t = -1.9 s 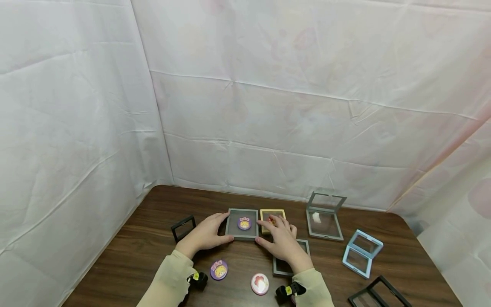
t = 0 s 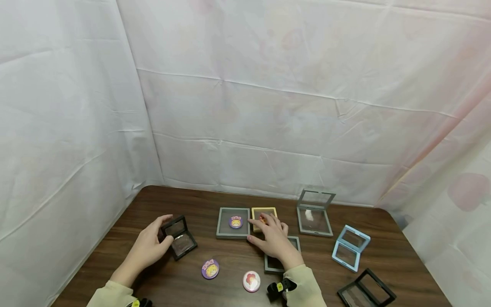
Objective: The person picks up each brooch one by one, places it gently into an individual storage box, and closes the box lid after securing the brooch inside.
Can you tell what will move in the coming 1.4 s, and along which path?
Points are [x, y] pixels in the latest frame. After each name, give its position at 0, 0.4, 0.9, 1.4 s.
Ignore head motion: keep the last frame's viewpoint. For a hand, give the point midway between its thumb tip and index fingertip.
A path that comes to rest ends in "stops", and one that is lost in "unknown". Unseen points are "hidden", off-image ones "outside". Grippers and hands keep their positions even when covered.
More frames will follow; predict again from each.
small black hinged display box: [179, 237] [179, 237] [182, 234] [193, 225]
left hand: [167, 227] [168, 230] [172, 227] [183, 217]

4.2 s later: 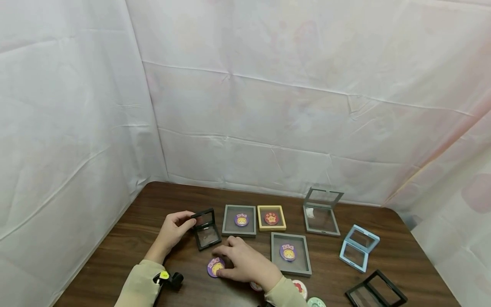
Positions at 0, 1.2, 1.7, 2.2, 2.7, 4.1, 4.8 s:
small black hinged display box: [206, 229] [207, 232] [208, 233] [208, 235] [209, 235] [214, 240] [214, 242]
round purple cartoon brooch: [216, 268] [221, 267] [222, 267] [224, 265] [224, 265] [226, 243] [222, 246]
left hand: [194, 220] [196, 224] [196, 225] [196, 226] [197, 227] [202, 232] [204, 233]
right hand: [212, 265] [217, 269] [219, 268] [222, 267] [221, 263] [225, 243] [223, 244]

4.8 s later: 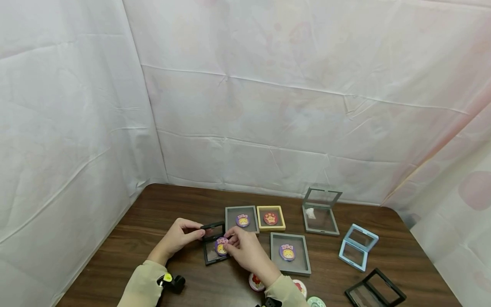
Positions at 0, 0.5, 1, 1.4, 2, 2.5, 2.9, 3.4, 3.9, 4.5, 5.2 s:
right hand: [223, 245] [218, 249] [218, 249] [217, 249] [217, 248] [217, 249] [217, 251] [217, 251] [217, 251] [225, 233] [223, 230]

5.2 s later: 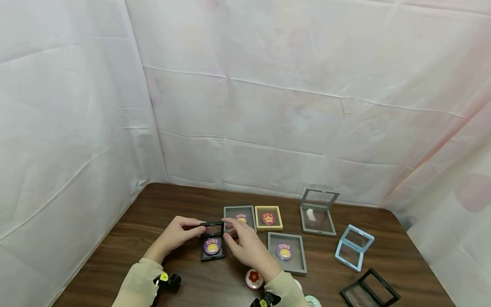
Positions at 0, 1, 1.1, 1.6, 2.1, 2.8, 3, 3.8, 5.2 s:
left hand: [203, 230] [203, 239] [203, 238] [204, 243] stops
right hand: [221, 229] [218, 240] [218, 241] stops

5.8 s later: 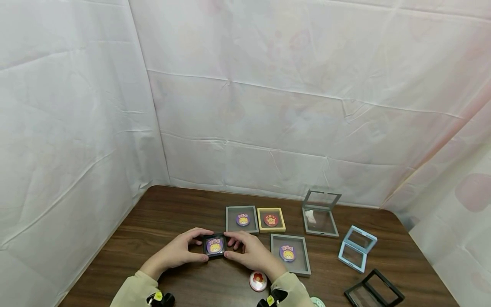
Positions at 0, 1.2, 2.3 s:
small black hinged display box: [215, 246] [213, 244] [210, 235]
round purple cartoon brooch: [215, 246] [213, 244] [210, 234]
left hand: [209, 247] [207, 245] [202, 236]

